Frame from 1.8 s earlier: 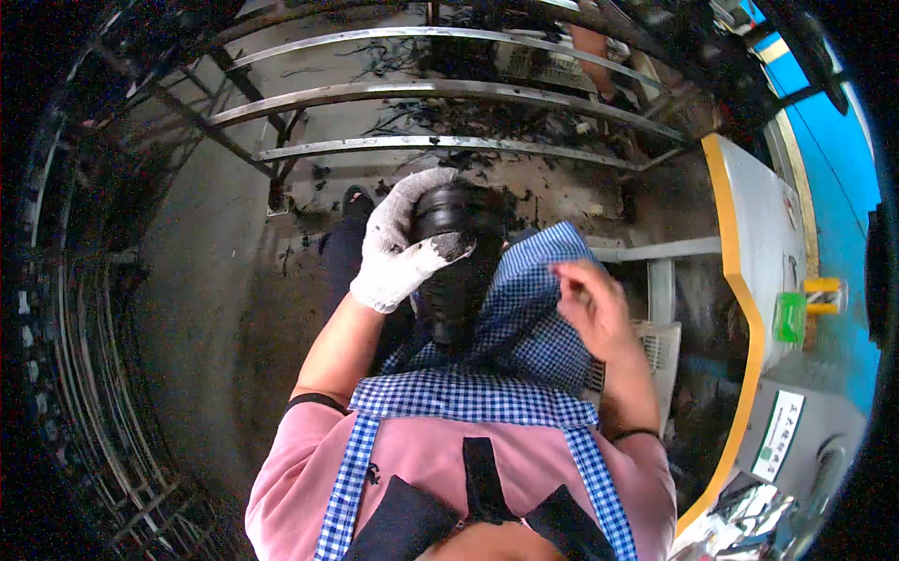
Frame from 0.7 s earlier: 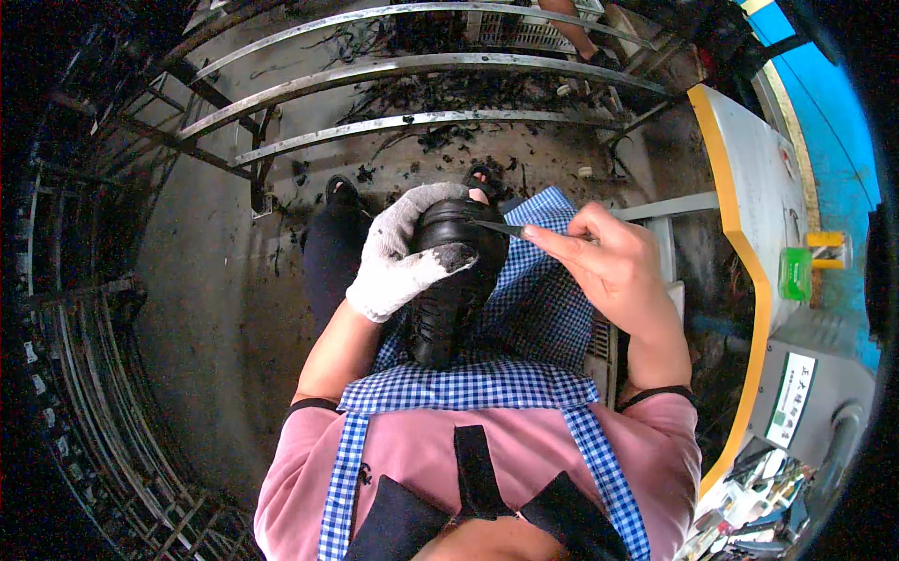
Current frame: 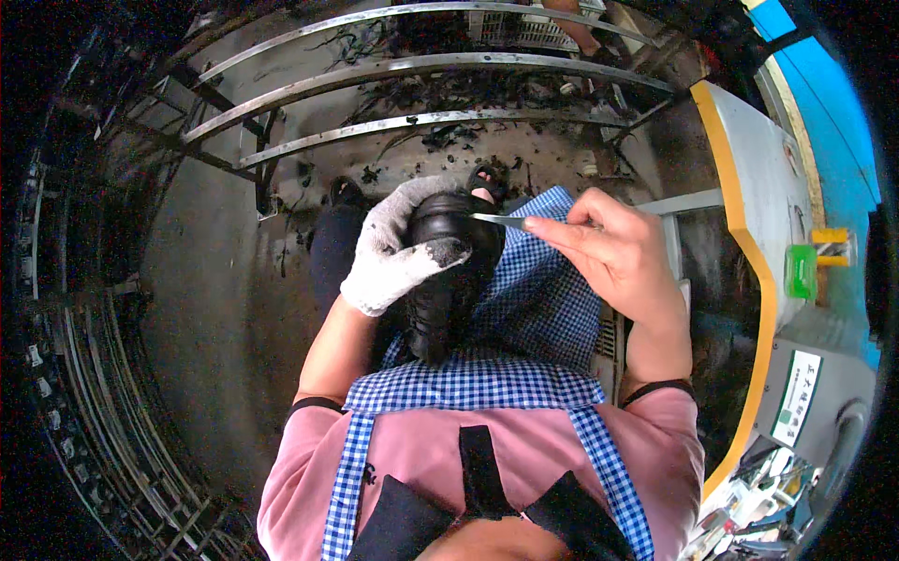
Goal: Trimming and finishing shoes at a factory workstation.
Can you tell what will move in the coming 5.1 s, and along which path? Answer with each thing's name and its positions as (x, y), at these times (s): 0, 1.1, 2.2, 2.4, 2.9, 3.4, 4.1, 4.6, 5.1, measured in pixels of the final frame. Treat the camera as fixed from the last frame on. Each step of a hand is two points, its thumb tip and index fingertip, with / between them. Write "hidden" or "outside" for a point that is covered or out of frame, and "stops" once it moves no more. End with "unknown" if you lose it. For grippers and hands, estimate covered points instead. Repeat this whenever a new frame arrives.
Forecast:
black leather shoe: (449, 273) (459, 205) outside outside stops
black leather shoe: hidden hidden outside outside outside (406, 182) (442, 267) (461, 284) (468, 288)
yellow-handled trimming knife: (520, 223) hidden outside outside hidden hidden (498, 219) (514, 217) (502, 278)
left hand: (463, 252)/(448, 184) (351, 173)/(375, 160) (370, 175)/(390, 167) (372, 177)/(388, 165) (383, 183)/(392, 170) (369, 163)/(347, 132) (446, 250)/(430, 182) (472, 271)/(464, 207) (485, 279)/(484, 213)
right hand: (561, 243)/(536, 223) (509, 287)/(543, 181) outside outside outside (508, 292)/(497, 278) (518, 239)/(507, 197) (508, 231)/(495, 207) (544, 255)/(541, 245)

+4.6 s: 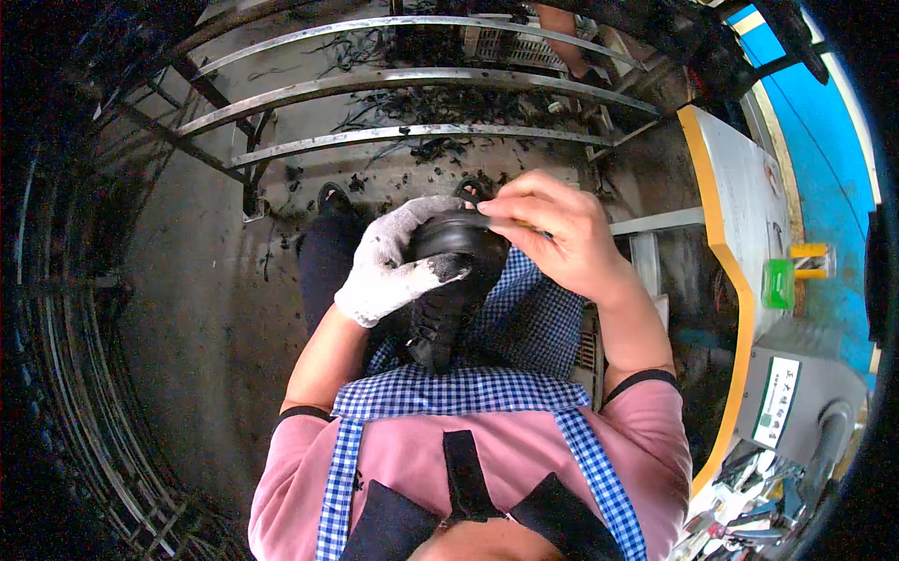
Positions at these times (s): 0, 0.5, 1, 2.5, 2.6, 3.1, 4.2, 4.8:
black leather shoe: (452, 285) (458, 289) (460, 297) (460, 162) (505, 126) outside outside hidden
black leather shoe: outside outside outside outside outside outside (424, 191) (481, 239)
yellow-handled trimming knife: (506, 222) (492, 278) (497, 271) hidden hidden outside (521, 165) (532, 233)
left hand: (464, 272)/(457, 211) (475, 281)/(474, 220) (476, 282)/(482, 229) (303, 167)/(350, 152) (318, 171)/(351, 163) (344, 180)/(367, 174) (380, 232)/(341, 170) (463, 239)/(466, 225)
right hand: (499, 235)/(489, 211) (533, 257)/(530, 248) (523, 262)/(523, 241) (546, 246)/(558, 189) (580, 236)/(599, 185) outside (480, 191)/(483, 179) (496, 244)/(501, 207)

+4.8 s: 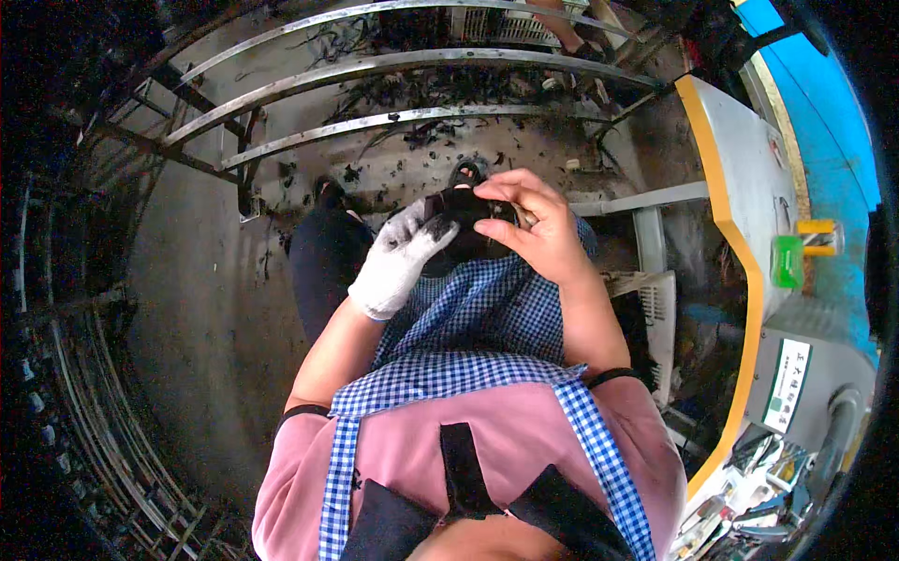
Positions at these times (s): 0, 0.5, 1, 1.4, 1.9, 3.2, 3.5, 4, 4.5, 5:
black leather shoe: (464, 227) (452, 210) (442, 205) (432, 205) (434, 200) (413, 185) (422, 186) (428, 201) (423, 224) (401, 254)
yellow-handled trimming knife: (523, 215) (501, 221) (478, 229) (461, 224) (467, 228) hidden hidden hidden hidden (440, 209)
left hand: (448, 226)/(452, 211) (443, 228)/(449, 207) (438, 235)/(439, 204) (438, 234)/(438, 203) (440, 240)/(432, 206) (396, 199)/(402, 181) (471, 290)/(481, 265) (360, 213)/(300, 152) (355, 240)/(322, 158) (425, 236)/(403, 166)
right hand: (486, 228)/(487, 189) (506, 203)/(506, 198) (498, 227)/(489, 207) (483, 230)/(490, 207) (494, 226)/(493, 207) (502, 263)/(514, 269) (538, 218)/(497, 220) (529, 226)/(496, 228) (506, 222)/(495, 224) (492, 222)/(454, 196)

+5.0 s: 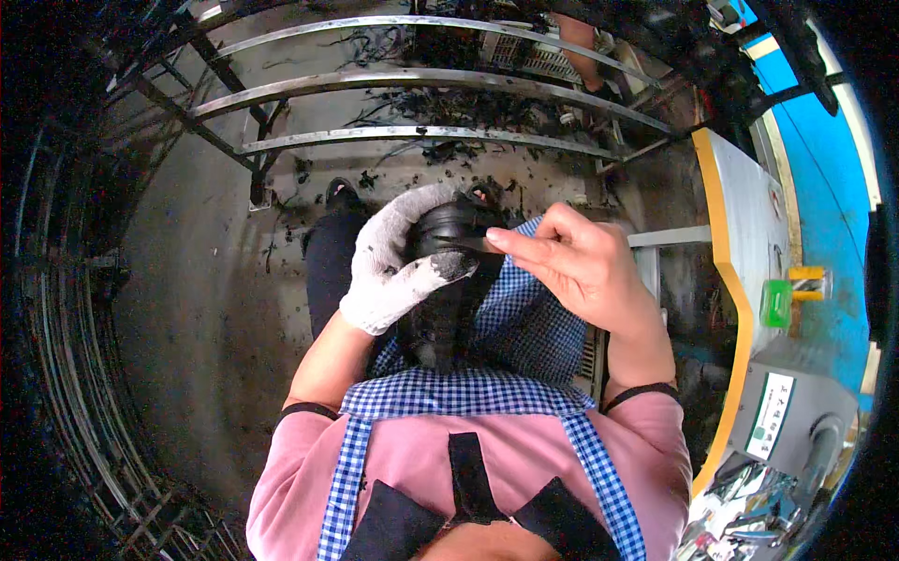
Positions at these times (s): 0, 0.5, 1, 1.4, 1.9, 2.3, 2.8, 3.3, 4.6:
black leather shoe: (447, 285) (454, 292) (453, 295) (449, 294) (402, 241) (458, 175) outside outside outside
black leather shoe: hidden hidden hidden hidden hidden hidden outside outside (393, 137)
yellow-handled trimming knife: (480, 244) (493, 244) (509, 245) (520, 218) hidden hidden hidden (399, 48) hidden
left hand: (465, 268)/(445, 195) (471, 276)/(452, 207) (467, 278)/(447, 208) (457, 276)/(440, 205) (293, 162)/(334, 140) (315, 165)/(353, 150) (361, 190)/(387, 183) (374, 202)/(385, 186) (381, 279)/(378, 251)
right hand: (524, 261)/(499, 235) (529, 264)/(505, 238) (556, 268)/(534, 242) (537, 242)/(533, 223) (481, 324)/(470, 280) (511, 232)/(459, 237) (478, 26)/(373, 43) (409, 59)/(375, 62) (475, 199)/(424, 204)

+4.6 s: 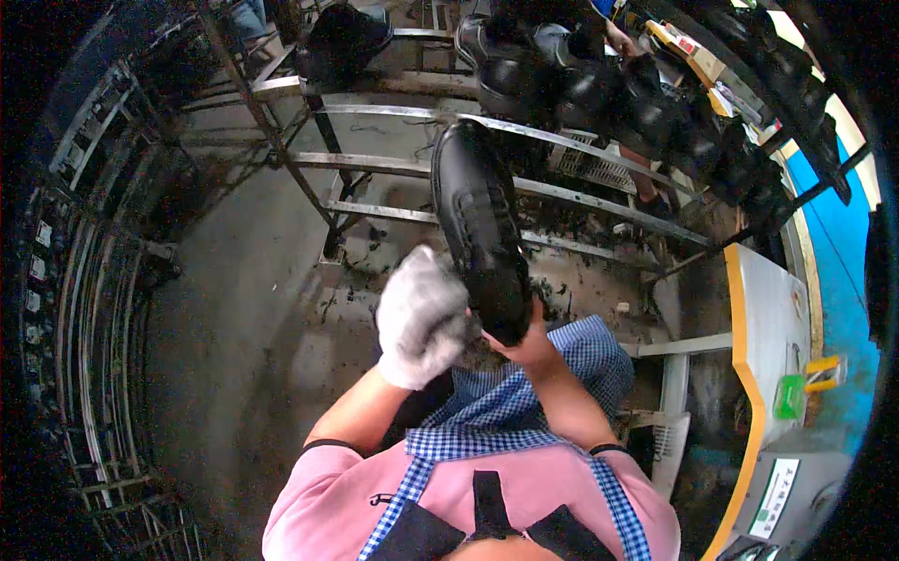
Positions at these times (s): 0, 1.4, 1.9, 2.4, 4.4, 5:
black leather shoe: (480, 227) (541, 375) (530, 378) (546, 373) (503, 284) (462, 144)
yellow-handled trimming knife: hidden (562, 368) (555, 371) (575, 341) hidden hidden
left hand: (460, 320)/(466, 297) (557, 363)/(566, 317) (554, 367)/(565, 332) (556, 372)/(569, 330) (394, 233)/(407, 221) (493, 259)/(421, 182)
right hand: (531, 291)/(490, 288) (589, 357)/(592, 345) (579, 368)/(581, 352) (582, 351)/(586, 336) (578, 331)/(567, 334) (473, 237)/(519, 186)

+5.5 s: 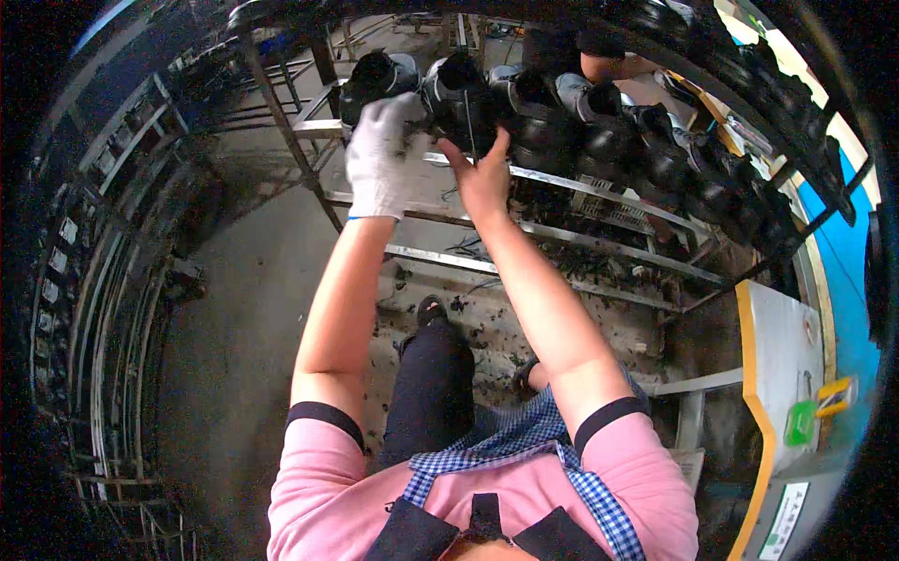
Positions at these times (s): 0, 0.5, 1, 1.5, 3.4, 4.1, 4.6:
black leather shoe: (374, 84) (363, 80) (349, 139) (493, 305) (525, 355) (539, 386) (536, 387)
yellow-handled trimming knife: (471, 137) (472, 205) hidden hidden hidden (569, 351) (584, 355)
left hand: (418, 134)/(408, 98) (345, 80)/(323, 50) (314, 149)/(315, 142) (493, 327)/(495, 293) (505, 335)/(483, 282) (553, 372)/(548, 319) (551, 373)/(545, 322)
right hand: (445, 146)/(496, 125) (463, 217)/(477, 193) (471, 296)/(471, 273) (524, 324)/(534, 287) (562, 361)/(554, 362) (600, 369)/(584, 351) (611, 375)/(598, 357)

